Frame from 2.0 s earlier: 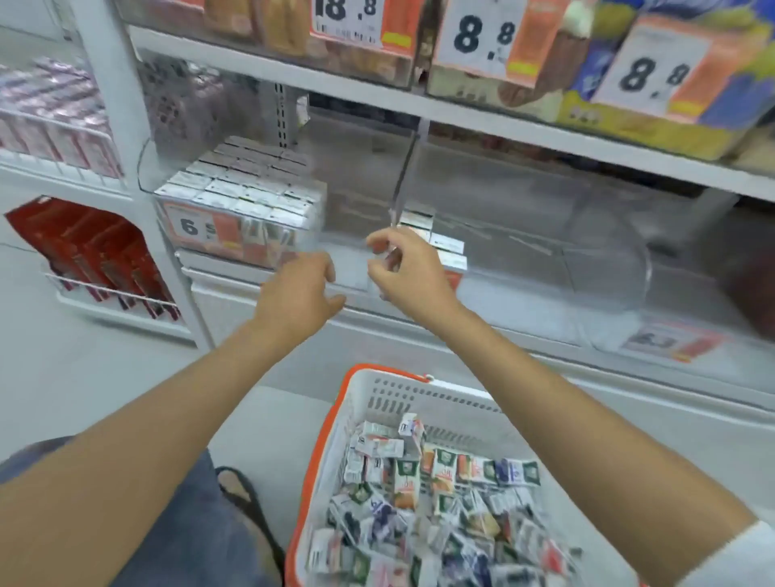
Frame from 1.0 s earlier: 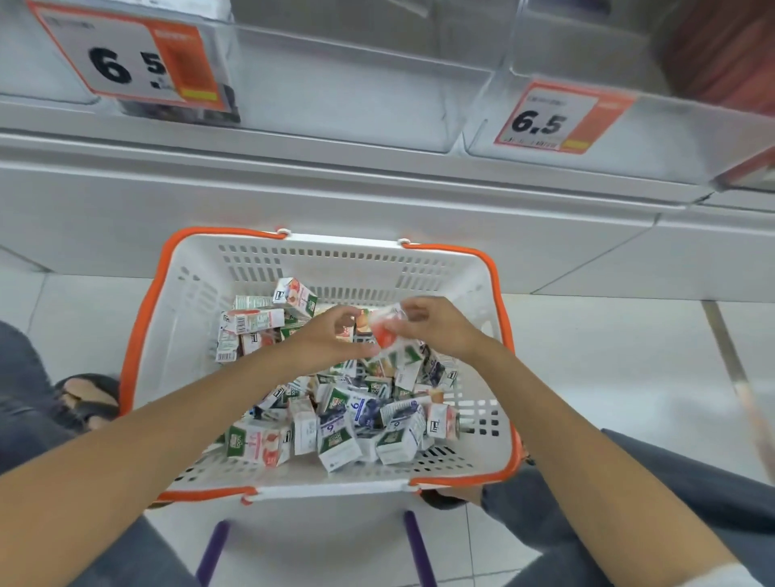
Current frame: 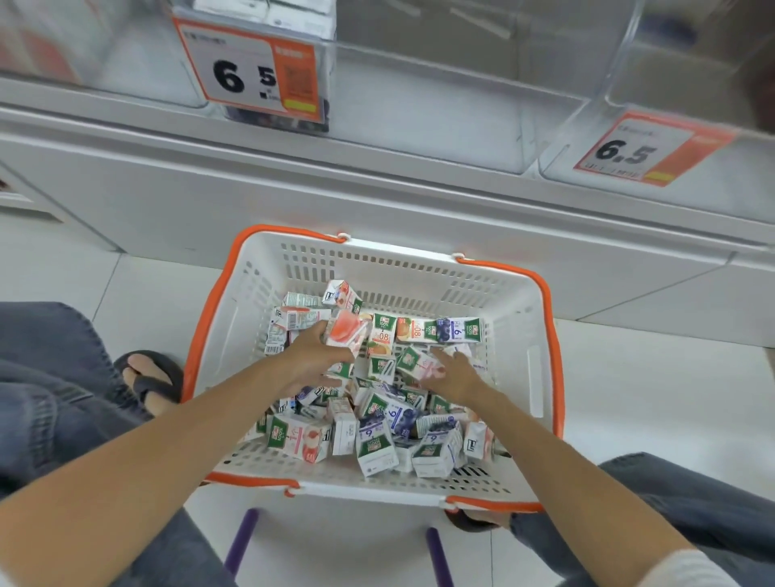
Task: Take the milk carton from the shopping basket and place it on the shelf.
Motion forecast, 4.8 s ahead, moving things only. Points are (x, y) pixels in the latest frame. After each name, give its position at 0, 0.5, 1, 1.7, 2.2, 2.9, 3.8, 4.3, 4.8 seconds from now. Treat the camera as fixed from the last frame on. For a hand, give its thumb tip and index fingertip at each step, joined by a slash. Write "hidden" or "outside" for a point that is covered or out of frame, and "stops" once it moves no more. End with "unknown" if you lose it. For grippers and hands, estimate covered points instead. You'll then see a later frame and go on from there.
peach drink carton: (348, 330) (345, 329) (298, 250) (211, 145) (109, 133) (189, 170) outside outside (103, 20)
left hand: (355, 362)/(334, 323) (345, 348)/(330, 320) (316, 235)/(302, 228) (259, 146)/(286, 151) (205, 171)/(234, 123) (219, 87)/(290, 135) (47, 56)/outside (59, 38)/outside (55, 14)/outside
right hand: (420, 383)/(432, 349) (424, 383)/(427, 363) (349, 230)/(365, 204) (299, 114)/(301, 64) (172, 138)/(150, 36) (207, 173)/(173, 56) outside outside outside

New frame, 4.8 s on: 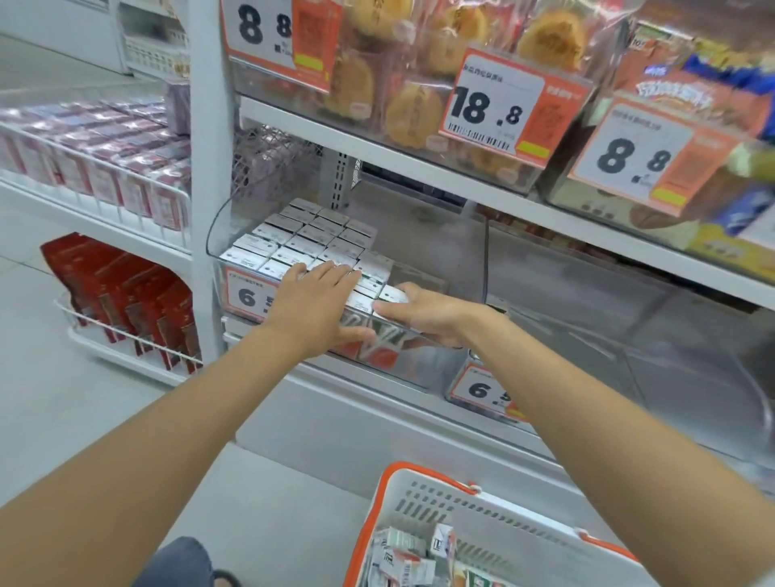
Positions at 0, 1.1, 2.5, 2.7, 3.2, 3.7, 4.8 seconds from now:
orange drink carton: outside outside (540, 584) (615, 586) outside outside (728, 444)
left hand: (376, 330)/(358, 267) outside outside/(476, 556) outside/(592, 567) outside (756, 460)/(729, 397) (749, 459)/(726, 392)
right hand: (369, 308)/(388, 296) outside outside/(527, 543) outside/(602, 545) outside outside/(721, 429) (725, 433)/(699, 417)

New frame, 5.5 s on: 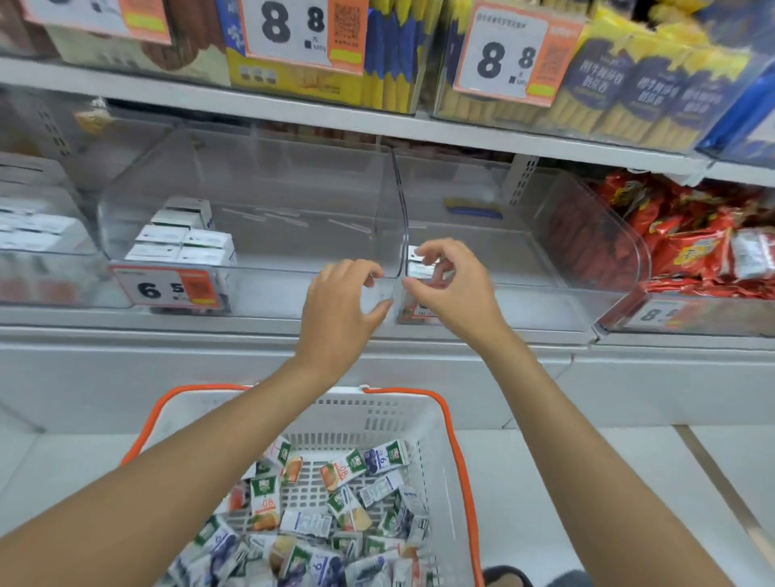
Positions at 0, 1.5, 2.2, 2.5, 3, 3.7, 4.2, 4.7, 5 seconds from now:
grape drink carton: (386, 458) hidden (367, 484) (326, 463) (270, 391) (228, 204) (217, 219) stops
left hand: (389, 302)/(382, 274) (304, 495)/(282, 469) (303, 488)/(283, 472) (306, 455)/(279, 443) (279, 414)/(274, 361) (202, 279)/(160, 211) (199, 282)/(168, 236) (268, 431)/(261, 414) (272, 488)/(269, 472)
right hand: (405, 280)/(414, 258) (375, 511)/(385, 466) (367, 481)/(368, 460) (331, 468)/(325, 429) (267, 383)/(272, 335) (214, 209)/(240, 178) (215, 205)/(226, 183) (353, 446)/(350, 436) (389, 507)/(399, 477)

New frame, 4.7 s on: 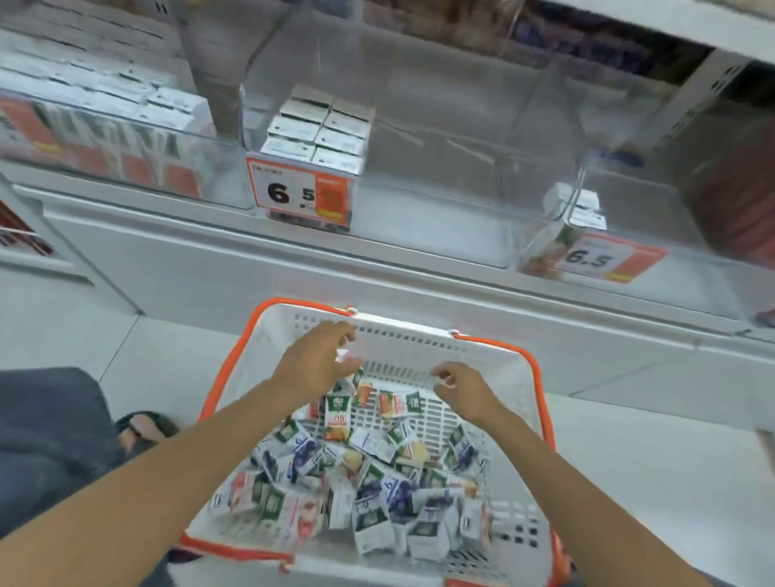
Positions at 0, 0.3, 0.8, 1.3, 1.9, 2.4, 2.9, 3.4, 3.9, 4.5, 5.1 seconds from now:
grape drink carton: hidden hidden hidden (368, 520) (368, 520) (382, 358) (387, 201) (375, 187) (376, 194) stops
grape drink carton: hidden hidden hidden hidden hidden (397, 471) (397, 471) (397, 471) (397, 471) (397, 443) (366, 447)
left hand: (363, 359)/(356, 341) (355, 411)/(351, 395) (367, 425)/(366, 410) (367, 419)/(365, 407) (348, 405)/(337, 397) (376, 352)/(342, 335) (413, 246)/(371, 139) (344, 188)/(339, 135) (344, 259)/(342, 235) (376, 441)/(367, 402) (367, 458)/(348, 425)
right hand: (436, 387)/(432, 376) (452, 447)/(463, 422) (452, 454)/(466, 427) (427, 460)/(444, 454) (371, 481)/(361, 451) (399, 340)/(386, 321) (392, 210)/(391, 155) (382, 174)/(377, 161) (398, 224)/(384, 213) (400, 449)/(400, 429) (450, 546)/(413, 504)

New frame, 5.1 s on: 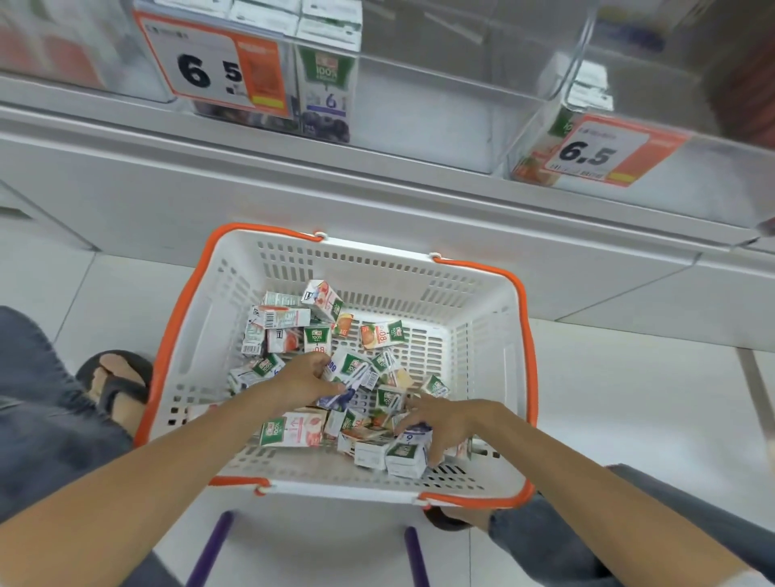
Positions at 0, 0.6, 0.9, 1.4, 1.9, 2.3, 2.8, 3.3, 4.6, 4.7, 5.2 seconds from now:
grape drink carton: (345, 378) (367, 293) (354, 243) outside outside outside stops
peach drink carton: (334, 379) (334, 379) (334, 379) (334, 379) (334, 379) (334, 379) (336, 378) (303, 350) (2, 78) outside outside
left hand: (347, 388)/(328, 357) (365, 312)/(365, 283) (364, 291)/(362, 205) (334, 76)/outside (329, 82)/outside (341, 186)/(314, 163) (298, 354)/(296, 346) (303, 371)/(307, 348) (102, 194)/(73, 94) (31, 165)/outside outside
right hand: (429, 464)/(395, 428) (368, 280)/(373, 261) (354, 265)/(364, 187) outside outside (363, 96)/(356, 98) (345, 378)/(358, 362) (309, 360)/(315, 332) (53, 130)/outside outside outside

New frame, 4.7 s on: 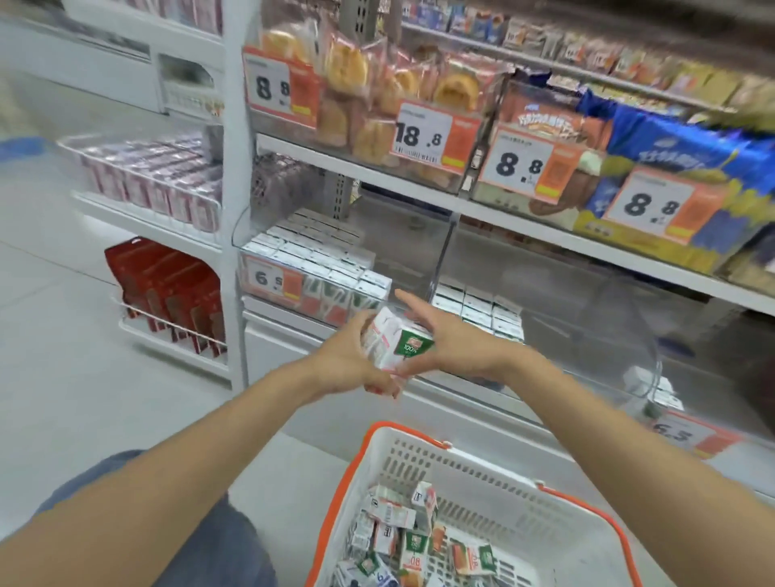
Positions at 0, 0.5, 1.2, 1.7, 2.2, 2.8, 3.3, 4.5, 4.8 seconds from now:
peach drink carton: (396, 343) (390, 242) (369, 255) (370, 256) (370, 256) hidden hidden hidden hidden
grape drink carton: hidden hidden hidden hidden hidden (482, 586) (390, 520) (542, 386) (586, 332)
left hand: (394, 398)/(387, 320) (363, 268)/(343, 219) (346, 268)/(338, 239) (344, 269)/(338, 248) (407, 451)/(405, 443) (440, 564)/(428, 556) (400, 517)/(393, 503) (562, 374)/(555, 356) (618, 337)/(604, 311)
right hand: (393, 375)/(387, 302) (381, 248)/(409, 237) (362, 251)/(362, 246) (365, 251)/(376, 229) (434, 471)/(423, 458) outside (395, 584)/(396, 582) (539, 412)/(545, 343) (579, 358)/(593, 307)

